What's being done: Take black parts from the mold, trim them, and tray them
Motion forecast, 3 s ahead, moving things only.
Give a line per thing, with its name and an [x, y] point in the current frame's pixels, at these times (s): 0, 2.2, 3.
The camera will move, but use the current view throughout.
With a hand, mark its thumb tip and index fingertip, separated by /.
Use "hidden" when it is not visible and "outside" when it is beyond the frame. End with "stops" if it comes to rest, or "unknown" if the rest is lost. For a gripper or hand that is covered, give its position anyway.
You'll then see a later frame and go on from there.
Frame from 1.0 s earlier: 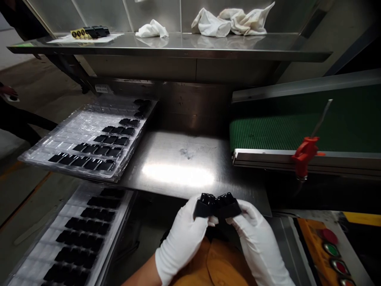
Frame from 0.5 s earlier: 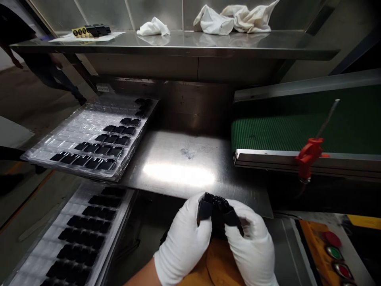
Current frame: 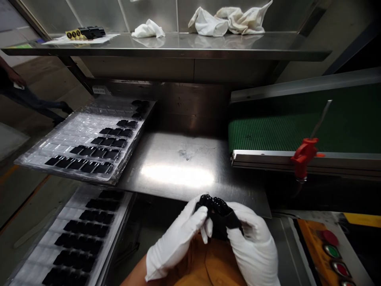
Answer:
black plastic part: [205, 205] [158, 223] [170, 210]
black plastic part: [225, 214] [195, 213] [217, 187]
left hand: [206, 209]/[212, 203] [152, 210]/[158, 207] [175, 222]/[179, 199]
right hand: [229, 222]/[231, 217] [193, 218]/[200, 231] [215, 192]/[215, 194]

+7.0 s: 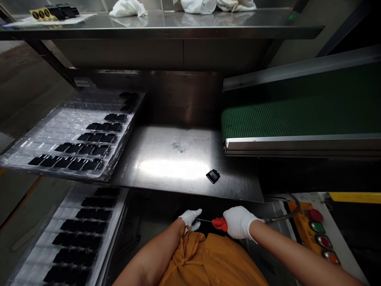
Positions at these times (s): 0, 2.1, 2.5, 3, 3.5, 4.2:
red air blow gun: [221, 224] [239, 225] [243, 228] [245, 228] [243, 230] [241, 229]
left hand: [203, 208]/[198, 214] [197, 226]/[202, 217] [195, 228]/[203, 220] [197, 228]/[204, 219] [198, 227]/[202, 215] [197, 199]/[202, 214]
right hand: [232, 232]/[231, 227] [241, 231]/[237, 224] [244, 234]/[239, 227] [246, 234]/[240, 227] [241, 233]/[237, 226] [238, 231]/[235, 225]

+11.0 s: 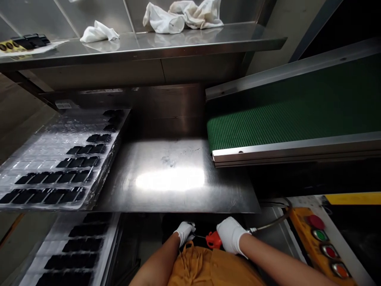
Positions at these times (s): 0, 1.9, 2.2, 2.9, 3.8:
red air blow gun: [214, 239] [223, 237] [223, 237] [224, 238] [221, 235]
left hand: [197, 229]/[195, 226] [202, 222]/[199, 228] [202, 224]/[200, 227] [199, 221]/[198, 226] [195, 218]/[194, 219]
right hand: [227, 253]/[226, 243] [238, 248]/[235, 240] [237, 248]/[234, 239] [241, 249]/[236, 240] [236, 245]/[234, 237]

